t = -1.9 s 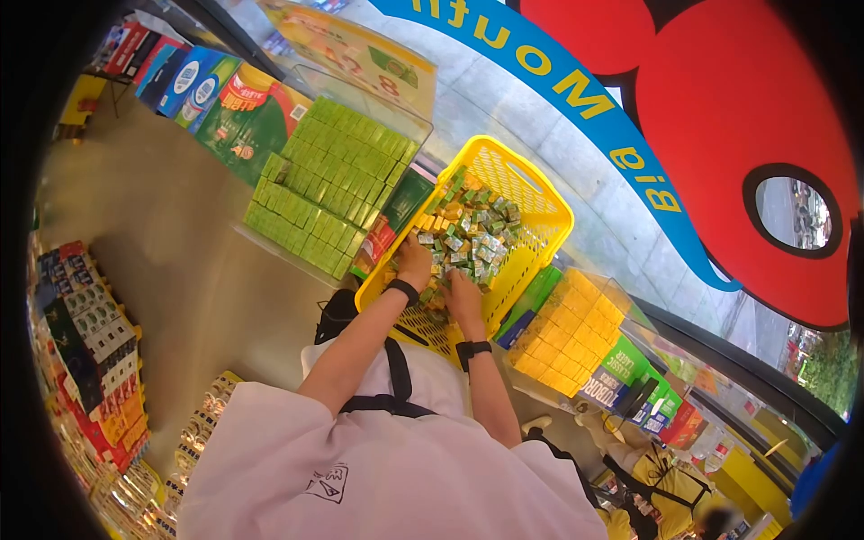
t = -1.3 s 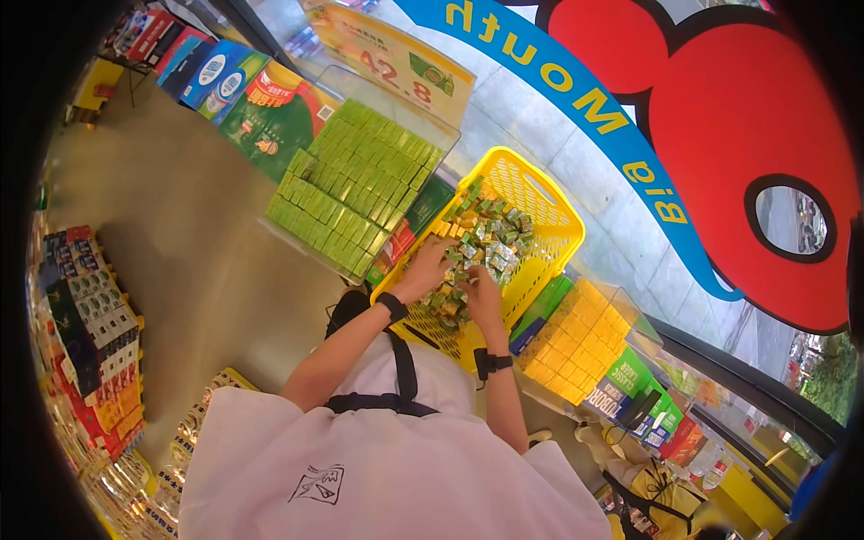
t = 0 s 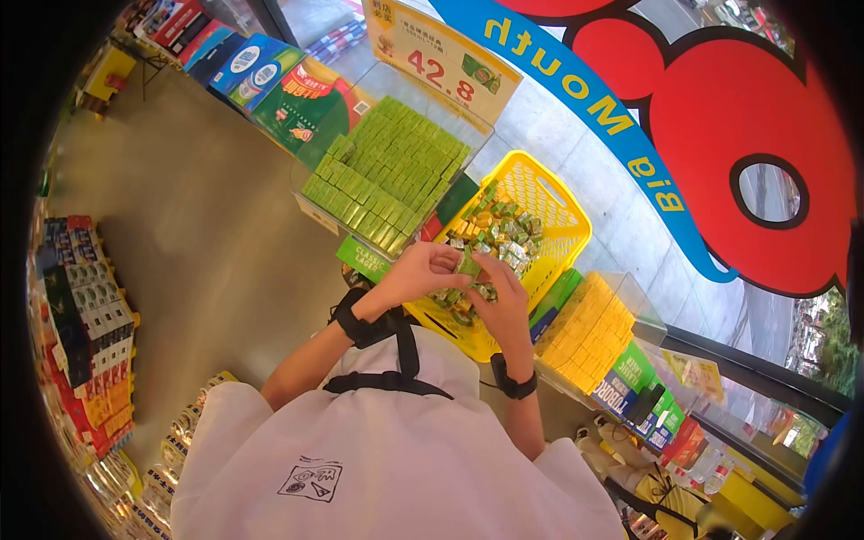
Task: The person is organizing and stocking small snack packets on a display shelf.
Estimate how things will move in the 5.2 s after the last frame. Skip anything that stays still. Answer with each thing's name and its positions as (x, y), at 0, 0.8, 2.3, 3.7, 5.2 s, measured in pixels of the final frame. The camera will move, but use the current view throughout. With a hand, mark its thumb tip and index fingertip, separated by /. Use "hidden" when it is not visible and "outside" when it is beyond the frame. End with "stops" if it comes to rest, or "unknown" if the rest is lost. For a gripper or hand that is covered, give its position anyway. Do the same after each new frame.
bunch of small green snack packets: (468, 266) (379, 214) (353, 154) hidden hidden
left hand: (468, 279)/(465, 261) (378, 228)/(378, 213) (336, 187)/(337, 154) (424, 278)/(442, 262) (441, 294)/(446, 289)
right hand: (468, 286)/(476, 253) (373, 236)/(384, 195) (359, 157)/(360, 140) (481, 245)/(481, 233) (449, 302)/(457, 287)

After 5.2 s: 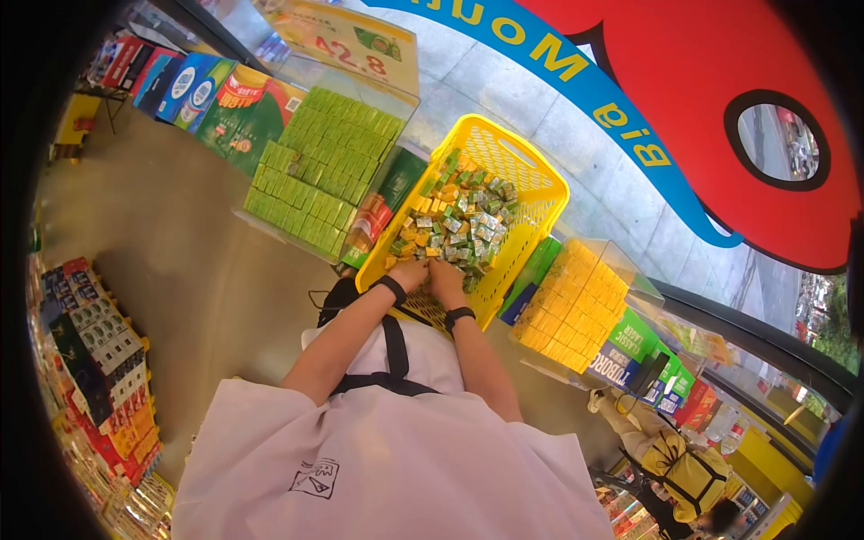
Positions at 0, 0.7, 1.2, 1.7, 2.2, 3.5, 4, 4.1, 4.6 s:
bunch of small green snack packets: hidden (431, 269) (441, 257) (424, 258) (410, 265) (313, 228) (286, 171) (292, 162) (297, 162)
left hand: (414, 278)/(420, 272) (419, 266)/(424, 262) (432, 257)/(432, 242) (422, 255)/(423, 236) (411, 252)/(415, 247) (321, 247)/(322, 206) (273, 189)/(272, 162) (277, 189)/(275, 159) (280, 193)/(278, 162)
right hand: (425, 285)/(431, 268) (429, 286)/(433, 271) (442, 271)/(448, 249) (424, 274)/(428, 244) (410, 283)/(407, 246) (314, 260)/(310, 216) (283, 181)/(294, 150) (290, 172)/(300, 144) (299, 165)/(302, 147)

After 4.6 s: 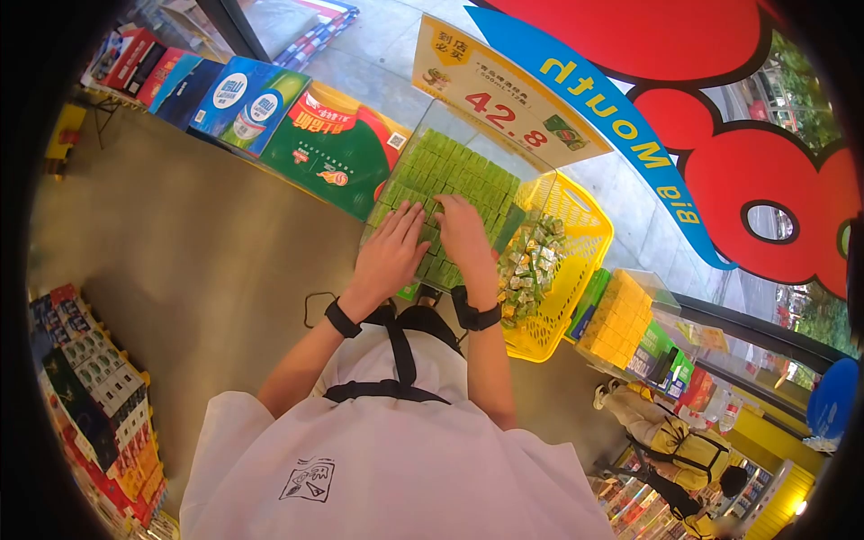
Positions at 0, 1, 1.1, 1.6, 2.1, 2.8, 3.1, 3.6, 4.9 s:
left hand: (425, 241)/(422, 209) (431, 248)/(439, 226) (442, 253)/(448, 234) (536, 301)/(554, 292) (510, 284)/(516, 276) (496, 283)/(503, 275) (497, 285)/(502, 278) (497, 281)/(498, 282) (523, 280)/(524, 270)
right hand: (437, 213)/(438, 195) (445, 220)/(449, 190) (459, 226)/(464, 195) (559, 274)/(565, 263) (536, 280)/(538, 273) (520, 296)/(524, 286) (518, 294)/(522, 286) (518, 292)/(521, 288) (530, 287)/(535, 275)

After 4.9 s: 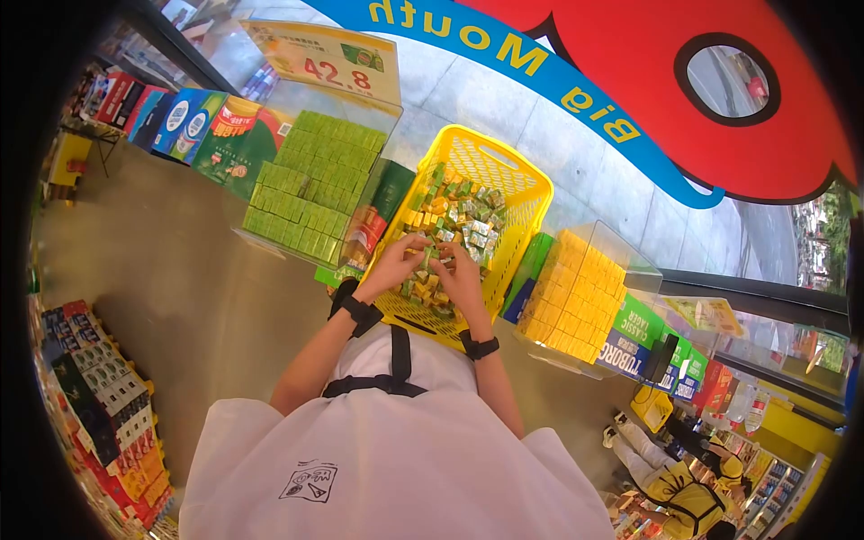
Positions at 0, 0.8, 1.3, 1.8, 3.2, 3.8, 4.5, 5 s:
bunch of small green snack packets: (431, 255) (423, 255) (421, 256) (411, 257) (310, 183) (308, 183) (308, 182) hidden
left hand: (424, 250)/(429, 241) (424, 255)/(422, 235) (421, 256)/(416, 240) (415, 264)/(413, 239) (286, 203)/(288, 177) (290, 206)/(295, 184) (290, 205)/(294, 181) (278, 212)/(280, 195)
right hand: (431, 257)/(440, 243) (425, 265)/(429, 241) (422, 271)/(422, 240) (410, 282)/(410, 244) (307, 195)/(316, 168) (309, 190)/(311, 171) (316, 189)/(310, 164) (310, 187)/(295, 153)

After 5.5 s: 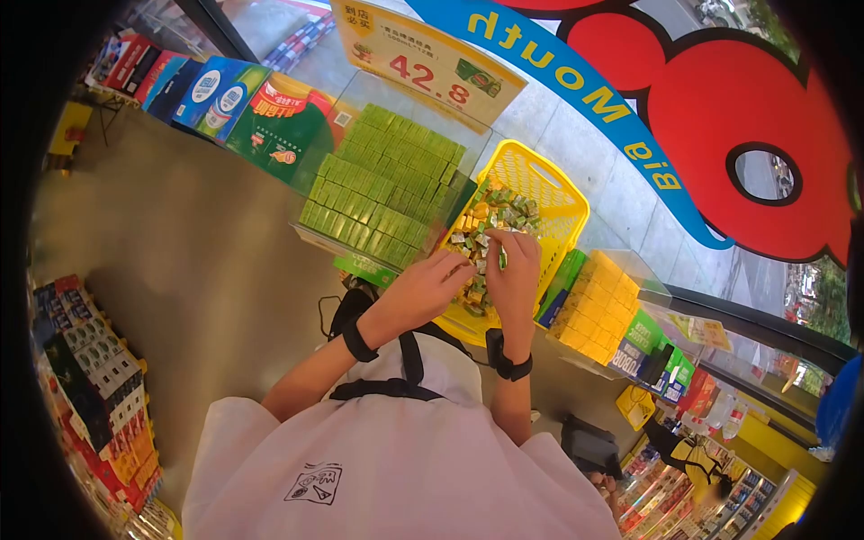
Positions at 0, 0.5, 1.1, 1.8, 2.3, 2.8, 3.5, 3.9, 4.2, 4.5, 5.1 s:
bunch of small green snack packets: hidden hidden hidden hidden (477, 250) (466, 266) (471, 263) (465, 268) (461, 273) (460, 288) (391, 269)
left hand: (453, 283)/(469, 267) (460, 278)/(472, 270) (470, 269)/(476, 252) (483, 265)/(474, 240) (481, 261)/(473, 251) (472, 271)/(469, 255) (478, 270)/(476, 251) (468, 276)/(466, 257) (463, 280)/(461, 256) (461, 294)/(460, 270) (397, 281)/(390, 251)
right hand: (494, 240)/(490, 231) (494, 261)/(493, 253) (488, 265)/(493, 245) (491, 261)/(496, 245) (487, 255)/(486, 239) (483, 261)/(483, 259) (475, 253)/(479, 262) (476, 245)/(480, 243) (473, 268)/(473, 258) (471, 283)/(471, 272) (404, 294)/(396, 263)

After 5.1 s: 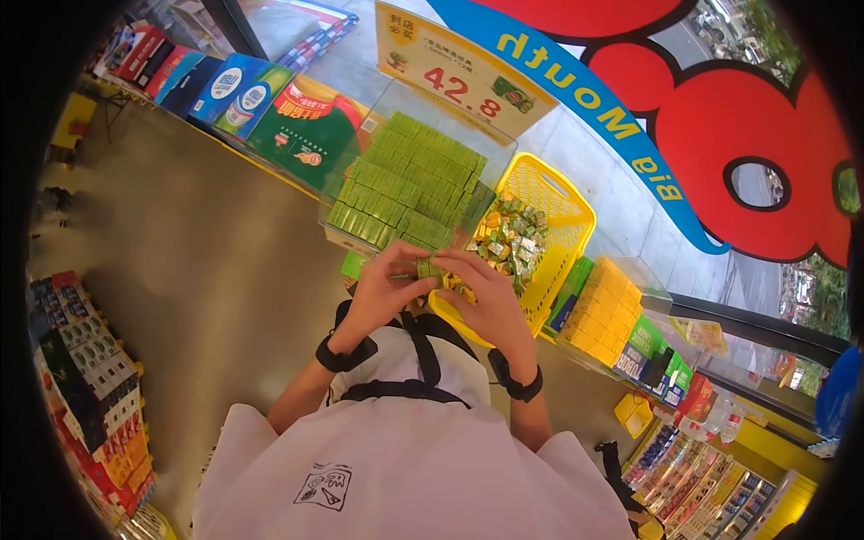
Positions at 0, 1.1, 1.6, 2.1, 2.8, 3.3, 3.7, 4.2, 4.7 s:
bunch of small green snack packets: (429, 267) (424, 196) (424, 197) (421, 196) (422, 197) hidden hidden hidden hidden
left hand: (432, 280)/(426, 252) (396, 211)/(404, 191) (393, 215)/(405, 192) (397, 221)/(403, 207) (399, 222)/(401, 206) (390, 213)/(389, 193) (390, 206)/(374, 172) stops
right hand: (443, 291)/(439, 261) (434, 202)/(439, 182) (435, 207)/(431, 183) (426, 199)/(428, 183) stops

